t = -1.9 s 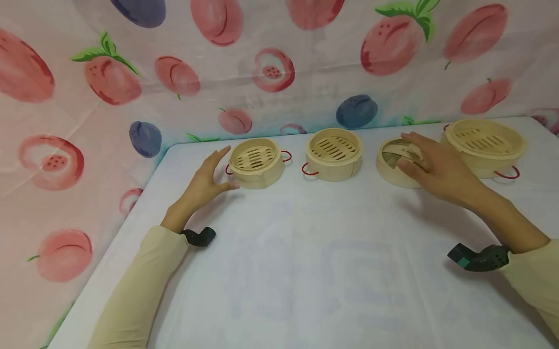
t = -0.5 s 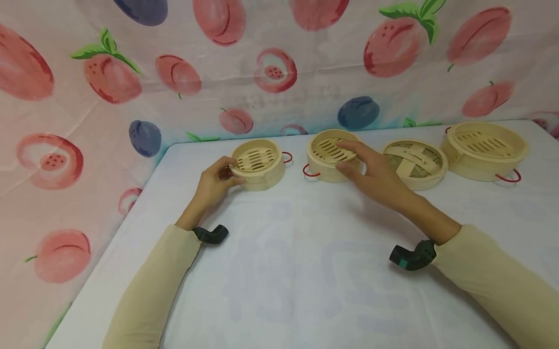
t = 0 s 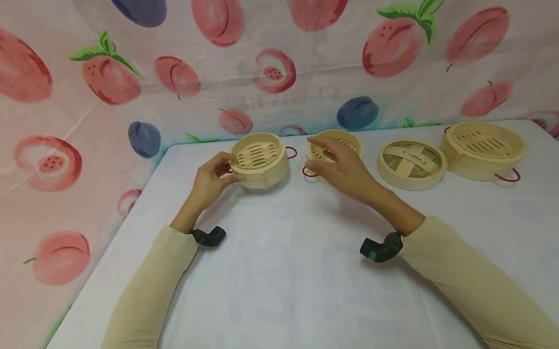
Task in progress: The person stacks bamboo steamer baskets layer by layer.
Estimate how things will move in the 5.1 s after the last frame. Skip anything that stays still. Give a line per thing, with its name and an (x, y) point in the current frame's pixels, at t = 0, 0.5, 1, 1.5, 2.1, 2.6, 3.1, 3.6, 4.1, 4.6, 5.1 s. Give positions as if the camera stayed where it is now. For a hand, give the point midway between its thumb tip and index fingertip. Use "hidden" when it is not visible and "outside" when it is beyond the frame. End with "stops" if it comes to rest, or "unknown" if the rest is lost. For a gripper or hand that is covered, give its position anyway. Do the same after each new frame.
bamboo steamer basket with red handles: (260, 160) (268, 160) (285, 169) (304, 184) (322, 201) (331, 206) (334, 207) stops
left hand: (242, 170) (248, 171) (263, 179) (281, 194) (297, 211) (304, 214) (307, 213) (310, 214) (310, 213) (308, 212) (304, 201)
right hand: (308, 152) (293, 154) (308, 164) (330, 179) (347, 196) (356, 202) (360, 204) (362, 204) stops

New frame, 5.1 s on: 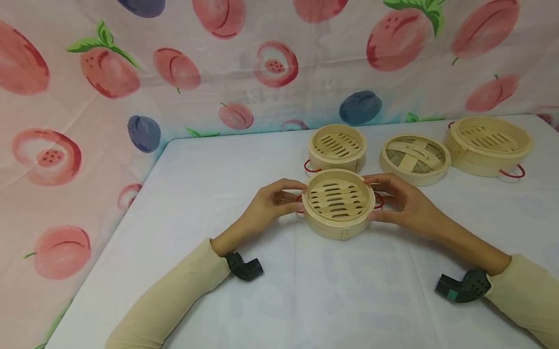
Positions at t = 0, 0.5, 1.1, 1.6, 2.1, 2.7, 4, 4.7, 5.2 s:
bamboo steamer basket with red handles: (337, 150) (337, 150) (337, 150) (338, 149) (336, 150) (319, 141) (322, 150) (327, 162) (332, 173)
left hand: (306, 197) (297, 163) (320, 155) (326, 158) (322, 158) (307, 147) (305, 161) (309, 175) (313, 185)

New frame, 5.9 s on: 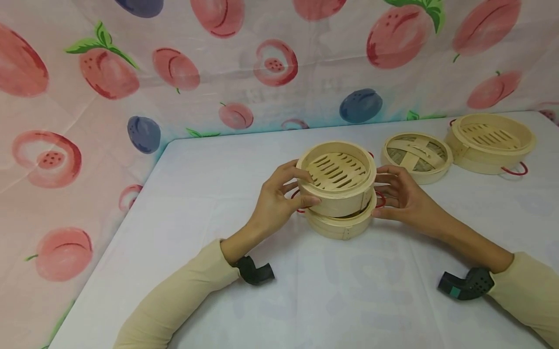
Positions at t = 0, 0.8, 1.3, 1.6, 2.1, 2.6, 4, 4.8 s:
right hand: (375, 191) (377, 183) (379, 173) (380, 171) (376, 176) stops

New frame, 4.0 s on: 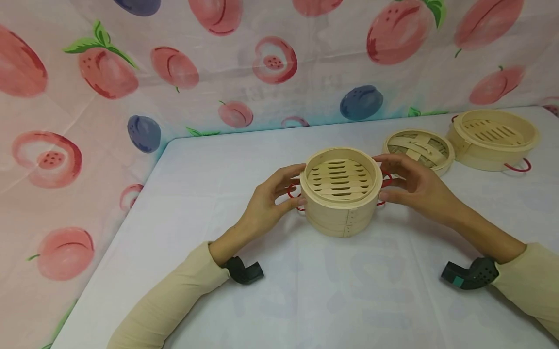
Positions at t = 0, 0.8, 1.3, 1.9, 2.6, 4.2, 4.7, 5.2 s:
right hand: (378, 177) (377, 177) (377, 177) (377, 177) (377, 177) (460, 120) (526, 107) (526, 123)

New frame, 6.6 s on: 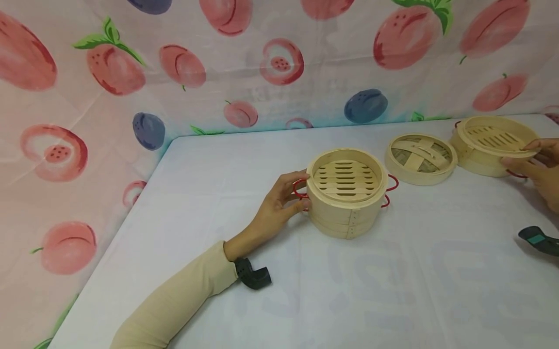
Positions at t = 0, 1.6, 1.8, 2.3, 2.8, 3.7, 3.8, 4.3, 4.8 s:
bamboo steamer basket with red handles: (495, 145) hidden (490, 117) (467, 116) (452, 118) (418, 132) (413, 134) (403, 138) (392, 140)

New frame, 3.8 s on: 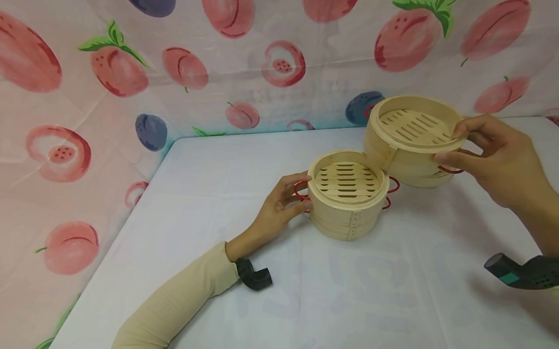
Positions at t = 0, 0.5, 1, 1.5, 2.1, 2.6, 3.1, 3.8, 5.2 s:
bamboo steamer basket with red handles: (414, 136) (404, 140) (394, 142) (380, 145) (372, 149) (368, 151) (362, 156) (357, 161) (352, 166)
right hand: (444, 146) (432, 150) (419, 150) (404, 152) (398, 155) (395, 157) (391, 162) (385, 167) (382, 176)

